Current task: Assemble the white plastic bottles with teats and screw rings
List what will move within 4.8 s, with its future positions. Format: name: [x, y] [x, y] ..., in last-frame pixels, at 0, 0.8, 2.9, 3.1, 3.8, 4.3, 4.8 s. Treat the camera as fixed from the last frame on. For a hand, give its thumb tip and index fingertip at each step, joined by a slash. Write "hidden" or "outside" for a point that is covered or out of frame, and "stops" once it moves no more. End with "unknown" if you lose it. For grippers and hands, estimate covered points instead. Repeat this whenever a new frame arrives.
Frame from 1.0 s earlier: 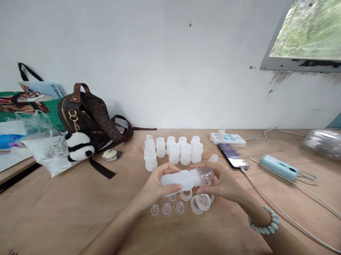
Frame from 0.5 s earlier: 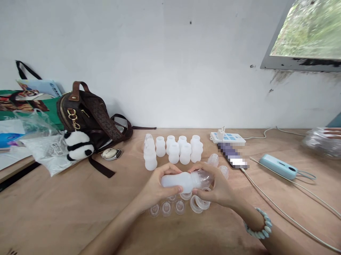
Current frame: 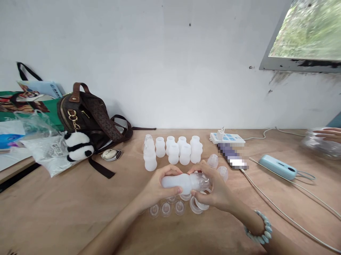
white plastic bottle: [178, 183] [168, 168] [164, 157] stops
clear dome cap: [202, 183] [168, 159] [164, 147] stops
clear silicone teat: hidden [140, 208] [140, 206] [150, 198] [180, 172] [184, 172] [184, 173]
translucent screw ring: [199, 177] [199, 177] [199, 177] [198, 176] [183, 173] stops
left hand: [185, 191]/[182, 177] [173, 175]/[170, 165] [142, 220]/[139, 202] unknown
right hand: [193, 191]/[189, 177] [191, 177]/[193, 161] [200, 180]/[197, 176] [200, 178]/[198, 176] [185, 178]/[181, 168] [187, 178]/[186, 170] [191, 174]/[189, 174]

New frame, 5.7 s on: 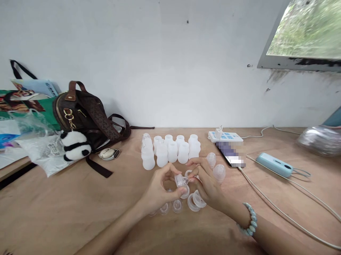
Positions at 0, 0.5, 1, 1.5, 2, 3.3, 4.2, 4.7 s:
clear silicone teat: [183, 181] [183, 179] [185, 174] [188, 176] [181, 159] [198, 158] [199, 164] [196, 156]
translucent screw ring: [181, 182] [179, 180] [180, 174] [183, 176] [177, 160] [195, 157] [194, 164] [190, 158]
white plastic bottle: [172, 152] [172, 152] [172, 152] [172, 152] [172, 152] [172, 158] [176, 168] [174, 164]
left hand: [188, 189]/[179, 179] [184, 188]/[178, 176] [186, 180]/[183, 170] [183, 178]/[178, 166] [163, 159]/[164, 159] [171, 166]/[165, 157] [175, 173]/[173, 163] [171, 161]/[170, 162]
right hand: [193, 175]/[191, 180] [196, 173]/[193, 178] [188, 177]/[186, 169] [182, 185]/[180, 171] [176, 167]/[178, 158] [196, 162]/[191, 153] [193, 160]/[192, 160] [192, 165]/[194, 170]

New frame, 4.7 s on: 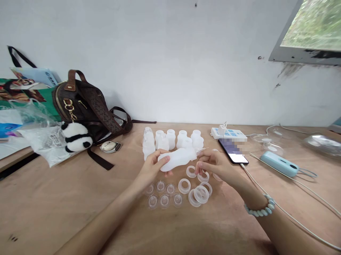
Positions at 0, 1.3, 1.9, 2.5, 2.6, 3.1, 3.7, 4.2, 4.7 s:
clear silicone teat: [199, 152] [199, 150] [192, 143] [199, 155] [200, 157] [204, 167] [205, 167] [204, 162] [190, 150]
translucent screw ring: [193, 154] [193, 152] [185, 146] [193, 157] [193, 159] [197, 166] [197, 167] [197, 163] [187, 155]
white plastic bottle: [175, 159] [176, 160] [166, 153] [172, 162] [173, 164] [176, 169] [177, 171] [178, 167] [180, 167]
clear dome cap: hidden [213, 156] [208, 142] [201, 155] [202, 157] [206, 167] [206, 167] [205, 162] [190, 150]
left hand: [173, 156]/[172, 157] [175, 167]/[172, 155] [164, 156]/[162, 149] [168, 164]/[168, 157] [169, 166]/[169, 158] [173, 172]/[173, 163] [174, 173]/[172, 164] [175, 170]/[174, 161] [177, 172]/[171, 177]
right hand: [195, 161]/[196, 166] [211, 149]/[211, 150] [213, 143]/[213, 141] [203, 160]/[201, 150] [203, 163]/[198, 150] [189, 179]/[187, 160] [188, 177]/[189, 151] [192, 169]/[198, 150] [183, 158]/[185, 146]

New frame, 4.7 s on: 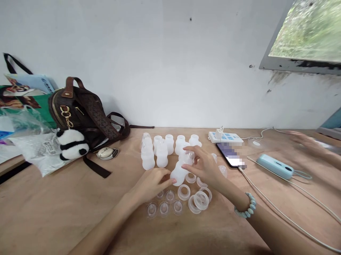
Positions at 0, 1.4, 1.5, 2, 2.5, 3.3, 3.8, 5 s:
clear silicone teat: [189, 156] [174, 144] stops
translucent screw ring: [186, 161] [174, 149] stops
white plastic bottle: [180, 173] [174, 156] stops
clear dome cap: [189, 155] [174, 143] stops
clear silicone teat: hidden [167, 180] [169, 175] [177, 175] [179, 173] [182, 177] stops
translucent screw ring: hidden [188, 167] [186, 163] [178, 176] [179, 173] [178, 177] stops
left hand: [177, 178]/[171, 183] [169, 185]/[170, 181] [174, 179]/[172, 175] [183, 186]/[179, 170] [182, 177]/[182, 165] [185, 180]/[183, 173] [187, 183]/[183, 174] [184, 176]/[182, 174]
right hand: [183, 163]/[185, 151] [191, 171]/[187, 168] [188, 170]/[183, 161] [179, 183]/[175, 171] [186, 173]/[183, 172] [187, 174]/[188, 177] [184, 176]/[187, 178] [185, 176]/[181, 174]

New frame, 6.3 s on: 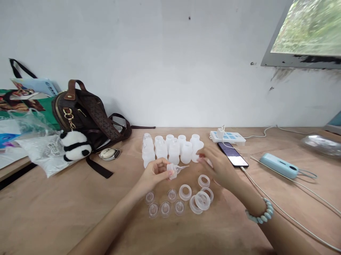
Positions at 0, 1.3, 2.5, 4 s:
clear silicone teat: [177, 169] [192, 168] [193, 167] [199, 168]
translucent screw ring: [172, 171] [186, 168] [188, 166] [192, 169]
white plastic bottle: [158, 141] [159, 137] hidden [174, 171]
left hand: [177, 172]/[171, 169] [155, 137]/[162, 132] unknown
right hand: [198, 159]/[198, 160] [188, 175]/[186, 163] [188, 172]/[188, 161] [197, 161]/[189, 158]

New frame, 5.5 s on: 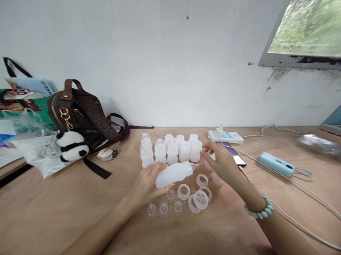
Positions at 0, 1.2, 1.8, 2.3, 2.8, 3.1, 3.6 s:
clear silicone teat: [196, 166] [197, 171] [198, 173] [170, 158] [163, 155] [162, 152] [160, 146]
translucent screw ring: [189, 169] [190, 173] [190, 174] [169, 163] [163, 160] [162, 157] [161, 150]
white plastic bottle: [172, 175] [172, 180] [172, 179] [166, 171] [163, 169] [163, 166] [161, 158]
clear dome cap: [210, 159] [198, 171] [200, 173] [171, 157] [163, 153] [162, 151] [160, 144]
left hand: [173, 183]/[167, 169] [174, 187]/[166, 172] [174, 186]/[170, 172] [168, 178]/[165, 174] [162, 172]/[157, 181] [169, 179]/[175, 179] [165, 171]/[169, 171]
right hand: [201, 152]/[202, 152] [185, 188]/[180, 169] [184, 183]/[184, 169] [180, 177]/[184, 161] [181, 175]/[184, 161] [182, 173]/[184, 163] [183, 172]/[184, 165]

